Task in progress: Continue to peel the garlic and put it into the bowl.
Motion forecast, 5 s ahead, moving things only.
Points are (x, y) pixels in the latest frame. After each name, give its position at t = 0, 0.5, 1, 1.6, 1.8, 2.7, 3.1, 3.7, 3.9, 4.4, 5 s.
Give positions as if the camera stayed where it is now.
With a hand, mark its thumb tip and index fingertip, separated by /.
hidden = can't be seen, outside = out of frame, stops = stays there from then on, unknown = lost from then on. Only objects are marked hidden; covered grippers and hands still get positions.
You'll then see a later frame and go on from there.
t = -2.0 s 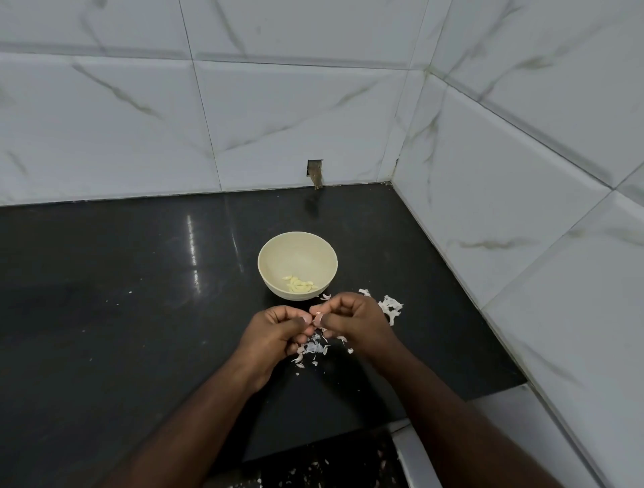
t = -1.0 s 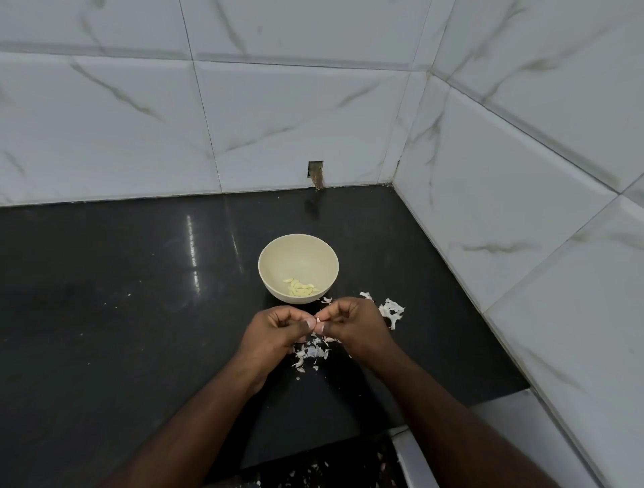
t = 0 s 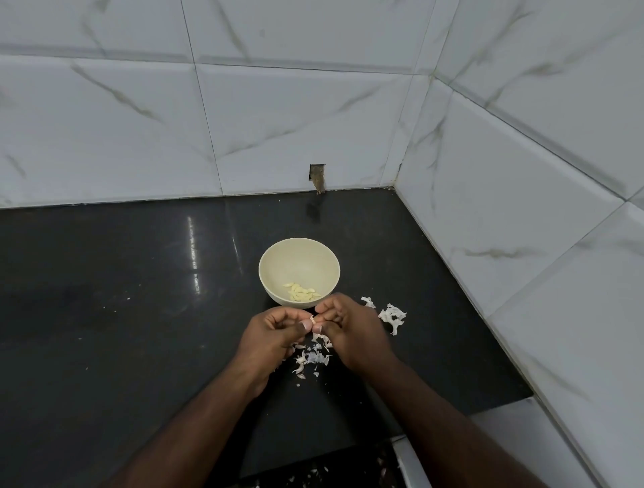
right hand: (316, 325)/(315, 312) (315, 324)/(319, 315) (313, 330)/(320, 318) (314, 325)/(318, 319) (317, 330)/(323, 320) (314, 330)/(312, 318) (324, 320)/(316, 314) (320, 320)/(318, 322) stops

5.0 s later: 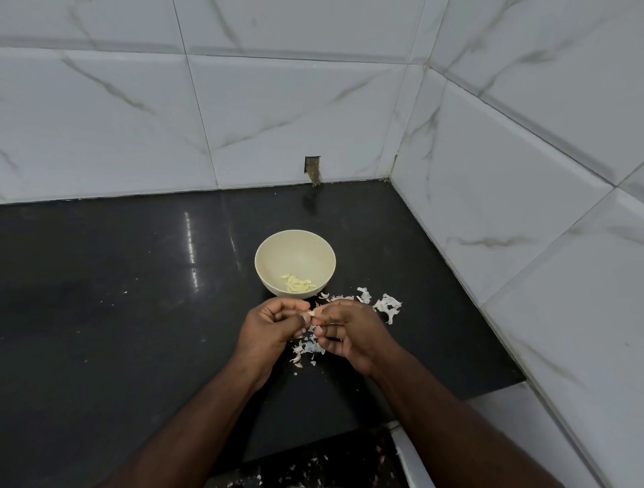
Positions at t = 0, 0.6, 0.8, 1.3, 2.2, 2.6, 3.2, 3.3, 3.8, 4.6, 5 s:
right hand: (316, 320)/(314, 314) (310, 316)/(307, 300) (308, 317)/(308, 304) (315, 312)/(309, 304) (310, 312)/(306, 299) (307, 312)/(301, 298) (307, 315)/(295, 304) (307, 316)/(300, 308) (308, 318)/(299, 305) (313, 314)/(311, 302) (310, 309)/(310, 306)

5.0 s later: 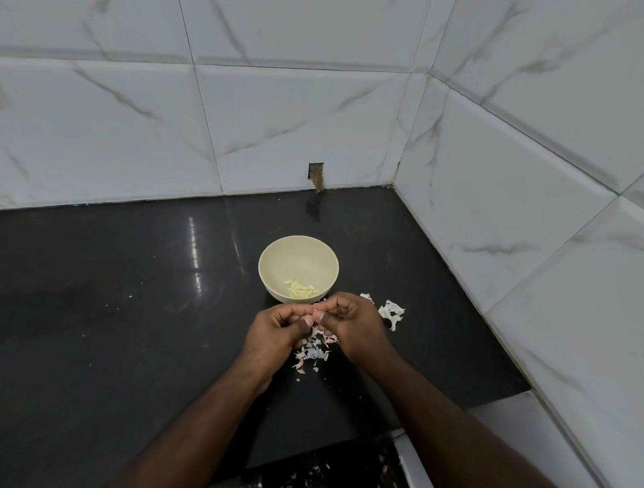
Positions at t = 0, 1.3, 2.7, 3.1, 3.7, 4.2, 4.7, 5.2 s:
left hand: (314, 319)/(321, 311) (315, 318)/(320, 308) (308, 317)/(310, 314) (308, 315)/(308, 311) (307, 317)/(308, 313) (307, 317)/(309, 313) (310, 320)/(305, 311) (313, 323)/(317, 317)
right hand: (313, 315)/(313, 312) (320, 314)/(316, 313) (318, 318)/(313, 310) (318, 315)/(312, 307) (320, 313)/(315, 308) (321, 310)/(314, 299) (311, 324)/(303, 313) (313, 328)/(315, 320)

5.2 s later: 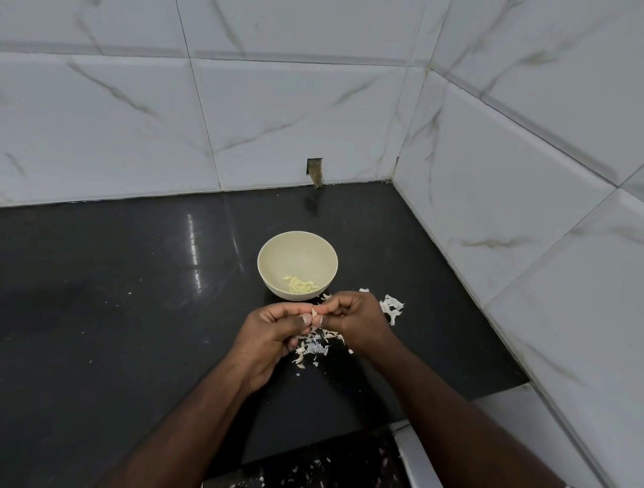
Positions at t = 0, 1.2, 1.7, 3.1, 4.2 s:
left hand: (313, 318)/(317, 311) (308, 316)/(307, 306) (313, 317)/(311, 312) (299, 320)/(300, 312) (297, 352)/(301, 354)
right hand: (313, 323)/(314, 315) (314, 311)/(315, 303) (314, 316)/(312, 305) (314, 314)/(313, 303) (314, 332)/(311, 329)

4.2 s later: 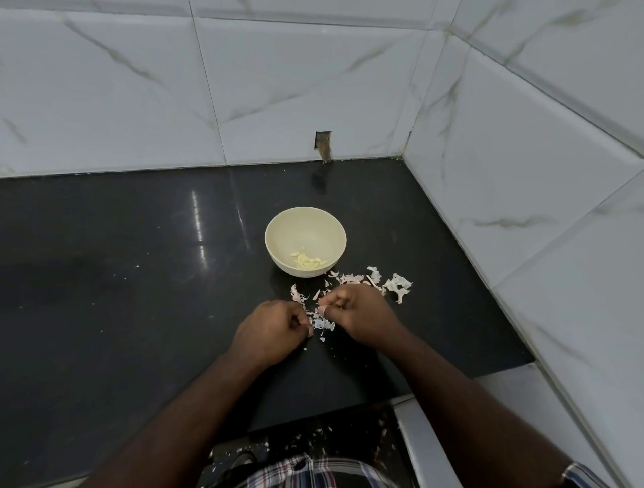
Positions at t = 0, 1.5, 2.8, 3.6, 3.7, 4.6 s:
left hand: (305, 328)/(309, 330) (320, 294)/(326, 291) (324, 294)/(325, 295) (323, 295)/(324, 294) (322, 294)/(325, 293) (314, 292)/(319, 291)
right hand: (322, 308)/(319, 306) (324, 293)/(330, 297) (321, 294)/(323, 291) (323, 294)/(324, 295) (323, 293)/(326, 295) (330, 290)/(330, 295)

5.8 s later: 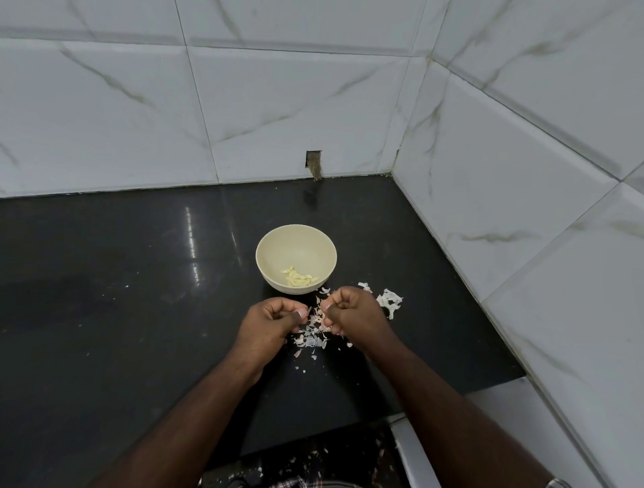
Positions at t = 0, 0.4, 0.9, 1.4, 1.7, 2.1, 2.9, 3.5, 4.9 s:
right hand: (322, 306)/(326, 311) (319, 305)/(319, 313) (323, 317)/(320, 311) (313, 311)/(315, 312) (314, 316)/(309, 307) (315, 313)/(316, 303) (314, 313)/(314, 311) (312, 317)/(321, 309) (316, 314)/(322, 305)

